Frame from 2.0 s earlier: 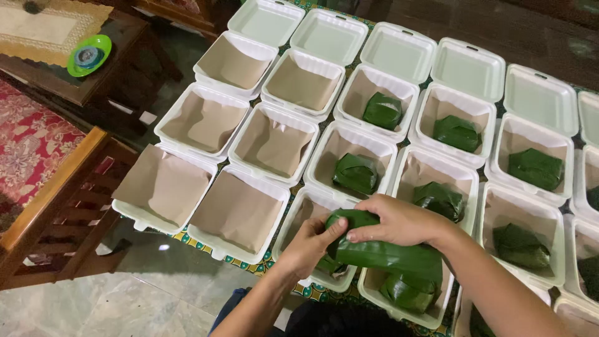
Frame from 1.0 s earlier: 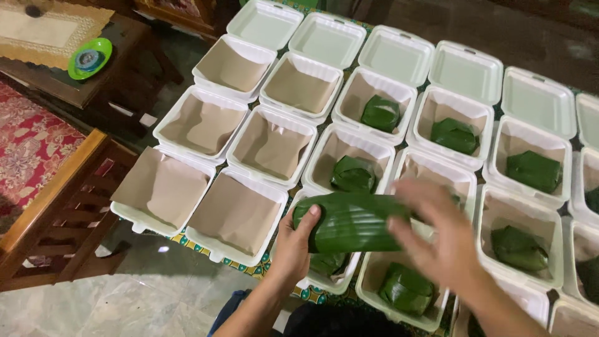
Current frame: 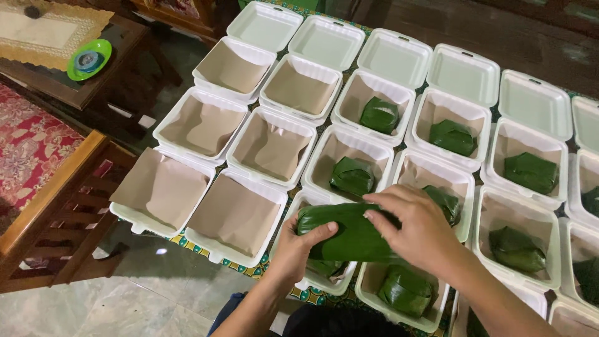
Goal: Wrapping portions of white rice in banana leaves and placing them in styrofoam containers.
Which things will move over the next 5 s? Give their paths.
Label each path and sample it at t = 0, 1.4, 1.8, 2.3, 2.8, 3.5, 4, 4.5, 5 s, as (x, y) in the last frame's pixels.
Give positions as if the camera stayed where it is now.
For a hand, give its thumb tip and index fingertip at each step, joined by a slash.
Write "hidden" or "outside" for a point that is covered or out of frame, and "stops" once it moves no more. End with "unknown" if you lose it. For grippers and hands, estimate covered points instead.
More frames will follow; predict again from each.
banana-leaf rice parcel: (348, 232) (320, 235) (320, 236) (319, 230) (327, 228) (307, 222) (249, 234) (252, 239) (248, 241)
left hand: (332, 226)/(330, 218) (311, 213)/(316, 211) (318, 222)/(324, 215) (318, 218)/(322, 210) (299, 204)/(322, 209) (293, 204)/(298, 203) (244, 211)/(239, 220) (251, 216)/(247, 227) (247, 220)/(238, 218)
right hand: (370, 213)/(370, 200) (360, 249)/(357, 234) (357, 227)/(353, 223) (349, 225)/(345, 218) (351, 222)/(339, 224) (333, 211)/(324, 214) (261, 227)/(267, 222) (267, 235)/(270, 229) (263, 242)/(266, 225)

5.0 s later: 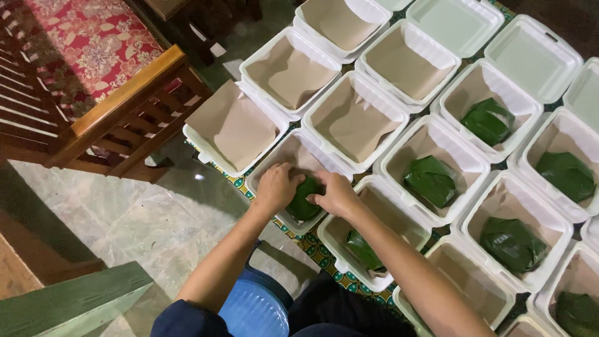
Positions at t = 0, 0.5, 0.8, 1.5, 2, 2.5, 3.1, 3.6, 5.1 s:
left hand: (301, 176)/(293, 171) (291, 176)/(295, 172) (297, 197)/(296, 182) (291, 194)/(285, 177) (314, 201)/(311, 190) (458, 297)/(471, 286) outside outside outside
right hand: (309, 201)/(316, 186) (316, 203)/(313, 176) (310, 207)/(302, 179) (363, 183)/(355, 175) (513, 248)/(509, 234) outside outside outside outside

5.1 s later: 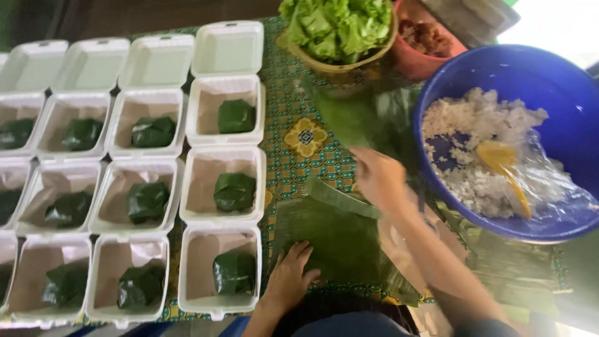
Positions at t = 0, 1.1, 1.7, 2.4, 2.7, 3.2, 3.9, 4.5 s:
small clear plastic cup: hidden (418, 232) (366, 194) (427, 172) (446, 190) (445, 188) (431, 174) (419, 170)
plastic-covered yellow rice paddle: (502, 165) (502, 165) (502, 165) (517, 113) (484, 85) (458, 125) (472, 164) (451, 152)
flat piece of banana leaf: (354, 120) (320, 192) stops
left hand: (318, 273)/(310, 249) (321, 247)/(312, 249) (376, 214)/(367, 179) (446, 202)/(414, 143) (451, 220)/(437, 145) (452, 218)/(439, 151) (441, 207)/(427, 147) (424, 196)/(413, 148)
right hand: (361, 164)/(352, 150) (407, 246)/(417, 214) (436, 189)/(442, 159) (534, 124)/(545, 131) (502, 86)/(506, 96) (475, 126)/(487, 135) (484, 174)/(482, 177) (476, 177)/(486, 171)

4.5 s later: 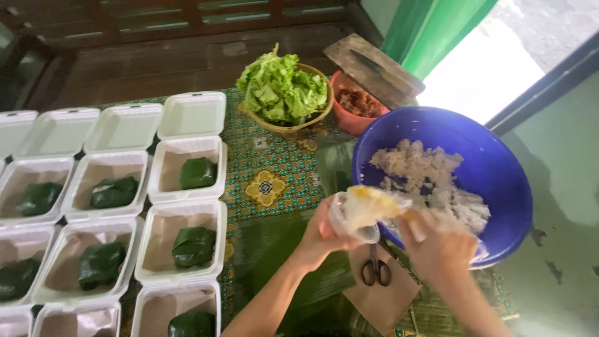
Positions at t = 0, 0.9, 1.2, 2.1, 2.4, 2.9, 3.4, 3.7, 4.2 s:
small clear plastic cup: (352, 218) (302, 232) (299, 237) (299, 223) (300, 222) (318, 221) (337, 216) (297, 223) (277, 230)
plastic-covered yellow rice paddle: (374, 201) (302, 230) (298, 233) (403, 158) (385, 169) (398, 209) (358, 200) (352, 185) (275, 229)
left hand: (354, 244)/(345, 198) (268, 217)/(300, 210) (269, 217)/(301, 213) (275, 211)/(302, 204) (272, 209)/(303, 203) (294, 206)/(321, 203) (307, 199)/(342, 198) (267, 211)/(301, 202) (245, 224)/(275, 211)
right hand: (399, 223)/(407, 217) (333, 273)/(314, 242) (331, 280)/(311, 244) (413, 163)/(417, 169) (399, 178)/(403, 177) (416, 222)/(414, 224) (380, 229)/(386, 211) (368, 222)/(373, 208) (311, 267)/(285, 234)

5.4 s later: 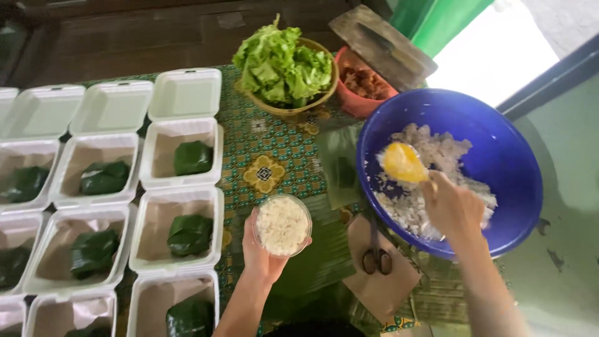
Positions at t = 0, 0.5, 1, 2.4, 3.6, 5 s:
small clear plastic cup: (283, 225) (286, 224) (285, 222) (350, 211) (281, 222) (286, 227)
plastic-covered yellow rice paddle: (404, 164) (399, 191) (407, 208) (380, 200) (273, 236) (392, 200)
left hand: (254, 212)/(285, 204) (259, 212)/(287, 203) (260, 209)/(285, 200) (323, 193)/(358, 192) (244, 217)/(278, 204) (254, 215)/(280, 203)
right hand: (425, 184)/(432, 175) (421, 200)/(426, 207) (429, 222)/(434, 227) (410, 223)/(416, 207) (321, 273)/(290, 247) (409, 209)/(417, 211)

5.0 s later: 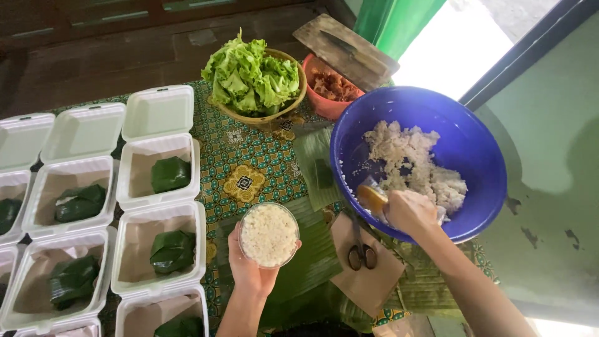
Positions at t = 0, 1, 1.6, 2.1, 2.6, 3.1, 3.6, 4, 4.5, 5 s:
small clear plastic cup: (269, 235) (285, 237) (328, 233) (274, 242) (262, 245) (239, 253) (233, 259) (224, 242) (206, 236) (193, 254)
plastic-covered yellow rice paddle: (373, 198) (399, 209) (351, 224) (324, 197) (260, 251) (236, 238) (228, 240) (201, 255) (228, 234) (271, 194)
left hand: (236, 226)/(261, 211) (254, 226)/(283, 213) (299, 216)/(331, 210) (244, 230)/(276, 219) (231, 239)/(254, 226) (202, 247)/(229, 227) (196, 254)/(220, 231) (189, 246)/(214, 222) (168, 242)/(194, 213) (150, 256)/(179, 222)
right hand: (389, 206)/(398, 207) (422, 222)/(425, 223) (378, 246)/(382, 226) (354, 241)/(342, 220) (297, 285)/(267, 257) (270, 267)/(248, 246) (267, 256)/(249, 241) (231, 276)/(197, 266) (237, 266)/(218, 249) (306, 229)/(291, 210)

